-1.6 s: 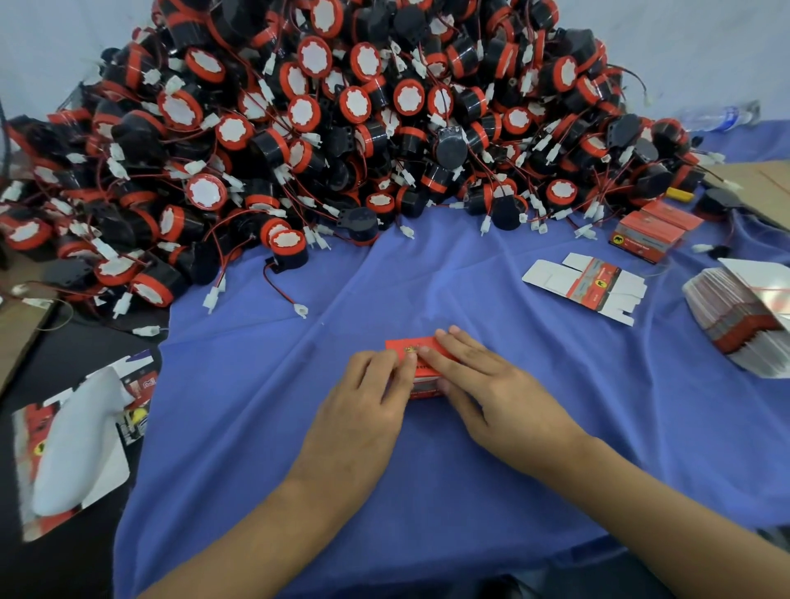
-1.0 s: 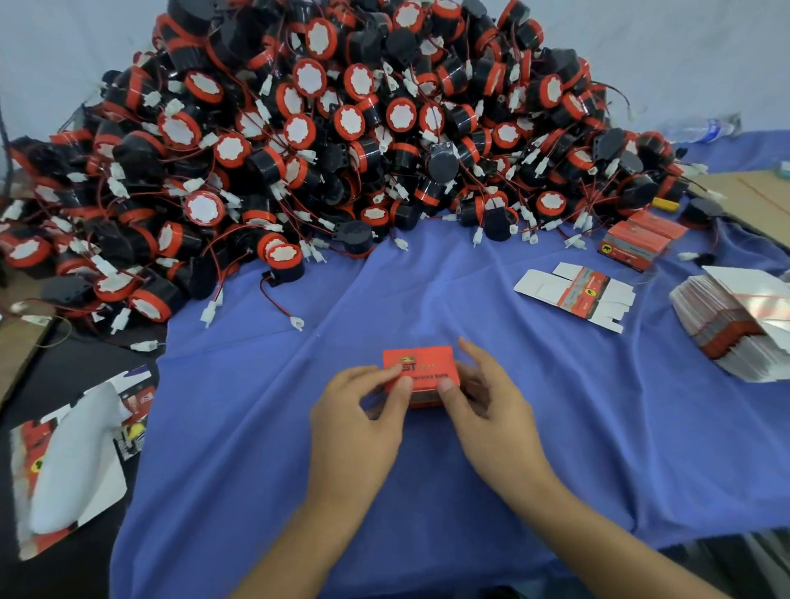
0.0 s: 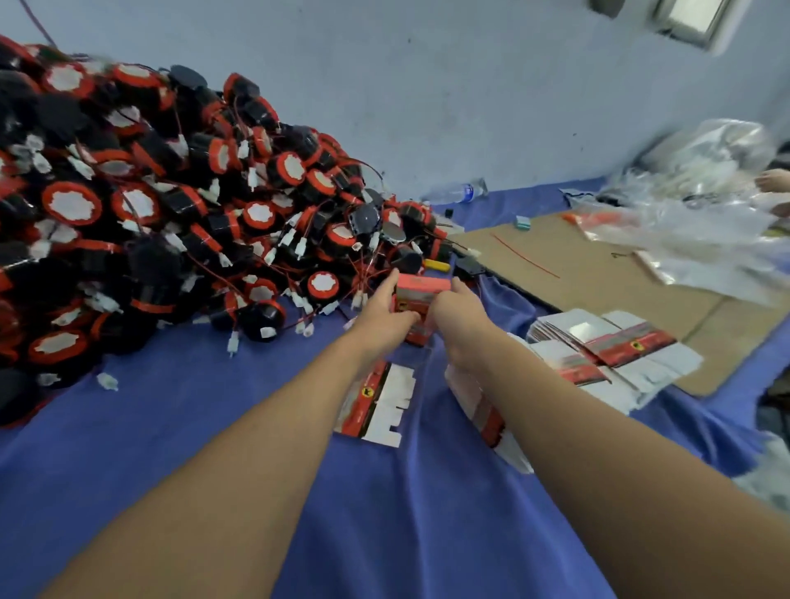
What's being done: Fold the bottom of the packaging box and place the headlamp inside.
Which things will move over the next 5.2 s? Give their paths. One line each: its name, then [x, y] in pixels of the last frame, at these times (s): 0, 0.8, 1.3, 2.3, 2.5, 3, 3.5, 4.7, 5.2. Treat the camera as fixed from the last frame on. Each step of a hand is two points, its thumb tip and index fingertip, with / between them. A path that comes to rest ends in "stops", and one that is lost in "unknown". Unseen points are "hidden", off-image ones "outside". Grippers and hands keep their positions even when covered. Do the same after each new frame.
red and white folding box: [373, 401] [356, 398] [312, 395] outside outside outside outside outside outside
left hand: [414, 320]/[396, 272] [342, 418]/[337, 397] [333, 452]/[282, 429] outside outside outside outside outside outside
right hand: [433, 311]/[443, 281] [346, 444]/[359, 410] [337, 449]/[379, 380] outside outside outside outside outside outside

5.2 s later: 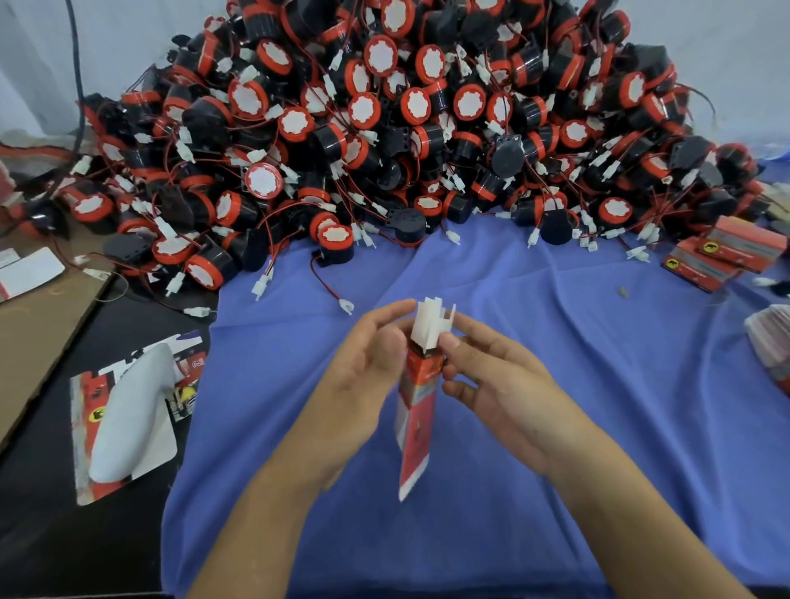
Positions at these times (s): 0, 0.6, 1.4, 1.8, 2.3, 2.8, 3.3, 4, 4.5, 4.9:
red and white folding box: [422, 377] [430, 378] [430, 370] [426, 374] [432, 376] [434, 379] [438, 377] [447, 361] [455, 353] [446, 366]
left hand: [412, 326]/[420, 308] [411, 365]/[400, 286] [392, 324]/[415, 288] [413, 344]/[424, 287] [418, 321]/[442, 315] [423, 362]/[441, 310] [434, 354]/[459, 308] [472, 421]/[460, 309] [472, 447]/[413, 270] [417, 390]/[421, 327]
right hand: [441, 346]/[427, 315] [464, 358]/[447, 325] [473, 328]/[449, 300] [446, 331]/[439, 299] [467, 324]/[434, 319] [453, 363]/[443, 317] [463, 353]/[446, 319] [492, 325]/[456, 297] [493, 384]/[467, 317] [470, 407]/[459, 341]

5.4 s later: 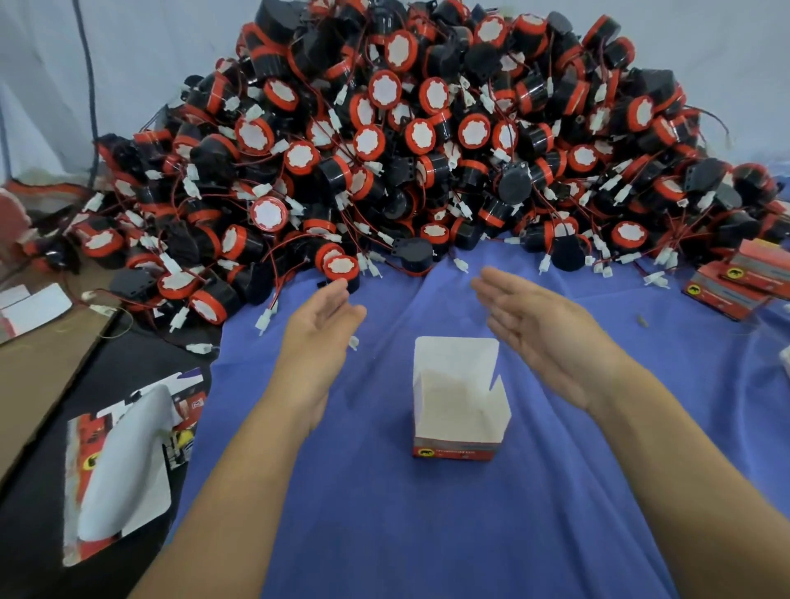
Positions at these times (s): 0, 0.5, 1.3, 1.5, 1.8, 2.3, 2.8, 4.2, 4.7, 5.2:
red and white folding box: [458, 408] [458, 408] [458, 408] [458, 408] [458, 408] [458, 408] [431, 419] [428, 416] [428, 413] [429, 410]
red and black wired headlamp: [342, 272] [338, 266] [421, 197] [442, 280] [479, 381] [447, 398] [442, 416] [436, 431] [433, 426] [444, 431]
left hand: [358, 309]/[346, 279] [340, 286]/[329, 260] [449, 210]/[398, 176] [455, 308]/[427, 256] [478, 408]/[481, 342] [459, 417]/[454, 367] [442, 427]/[454, 403] [419, 435]/[437, 429] [431, 448]/[433, 428] [434, 428]/[438, 433]
right hand: [494, 303]/[477, 273] [366, 288]/[344, 272] [428, 299]/[469, 197] [480, 374]/[481, 332] [528, 374]/[534, 366] [487, 382]/[472, 378] [471, 399]/[464, 382] [457, 401]/[458, 392] [457, 385]/[456, 393] [466, 420]/[438, 431]

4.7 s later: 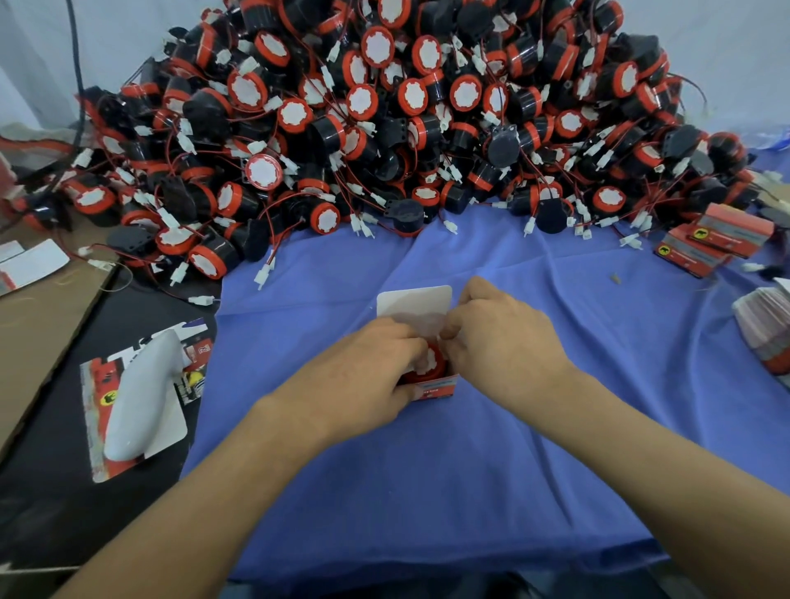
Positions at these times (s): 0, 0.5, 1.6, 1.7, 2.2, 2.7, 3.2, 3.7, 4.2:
red and white folding box: [420, 361] [420, 358] [425, 360] [428, 360] [425, 359] [426, 362] [424, 360] [430, 351] [574, 283]
left hand: [424, 381]/[426, 365] [427, 363]/[430, 368] [411, 351]/[419, 327] [406, 358]/[417, 336] [417, 382]/[415, 346] [413, 357]/[422, 332] [396, 373]/[403, 340] [409, 361]/[401, 322] [546, 289]/[557, 270]
right hand: [447, 328]/[446, 336] [455, 360]/[430, 370] [450, 343]/[438, 323] [452, 349]/[434, 328] [442, 381]/[433, 336] [447, 364]/[431, 329] [449, 372]/[438, 339] [458, 365]/[453, 327] [596, 316]/[598, 278]

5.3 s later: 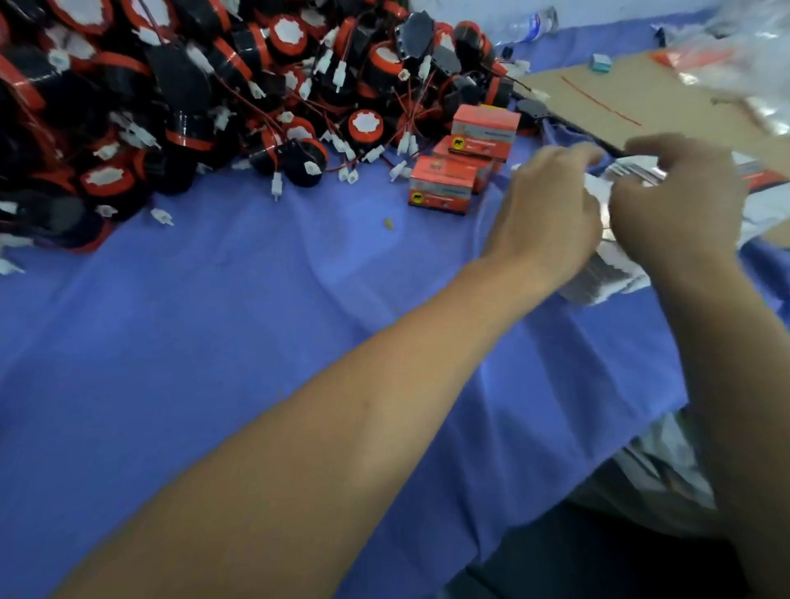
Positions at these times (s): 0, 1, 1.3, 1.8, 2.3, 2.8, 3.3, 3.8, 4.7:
red and white folding box: [623, 198] [655, 95] [16, 406] outside outside outside outside outside outside
left hand: [560, 199]/[579, 163] [539, 40]/[507, 62] [15, 250]/[29, 231] outside outside outside outside outside outside
right hand: [632, 186]/[623, 148] [564, 160]/[592, 115] [178, 362]/[218, 238] outside outside outside outside outside outside

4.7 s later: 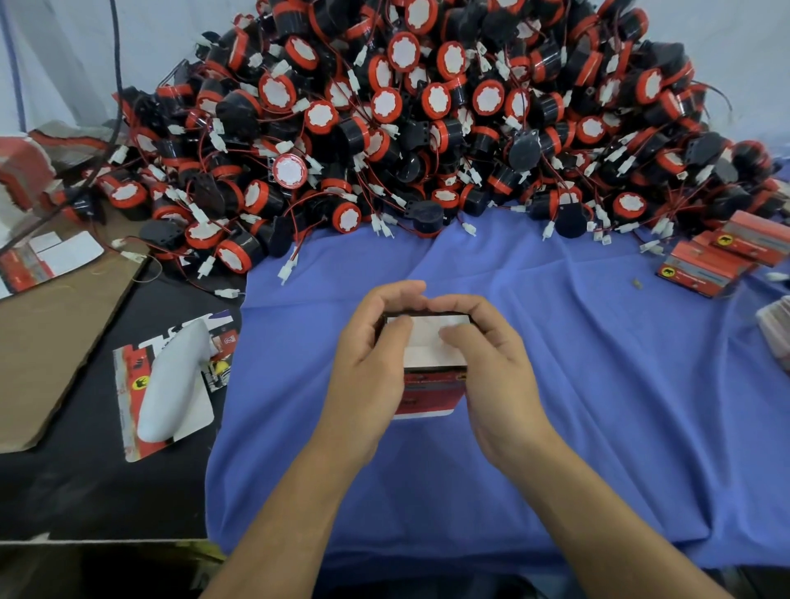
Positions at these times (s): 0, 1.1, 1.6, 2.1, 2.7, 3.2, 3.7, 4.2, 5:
red and white folding box: [428, 362] [427, 329] [424, 364] [424, 364] [424, 364] [424, 364] [424, 364] [424, 364] [428, 349]
red and black wired headlamp: [426, 216] [426, 216] [426, 216] [425, 215] [430, 226] [465, 236] [450, 301] [427, 336] [429, 356]
left hand: [405, 322]/[428, 289] [435, 391]/[381, 259] [347, 265]/[355, 262] [425, 219]/[405, 199] [383, 199]/[378, 202] [389, 243]/[393, 208] [402, 318]/[408, 300] [417, 362]/[410, 303] [410, 355]/[415, 362]
right hand: [447, 338]/[427, 313] [455, 384]/[450, 321] [505, 336]/[481, 280] [435, 236]/[434, 214] [444, 243]/[447, 213] [475, 249]/[482, 223] [445, 331]/[456, 259] [430, 366]/[414, 302] [435, 380]/[445, 363]

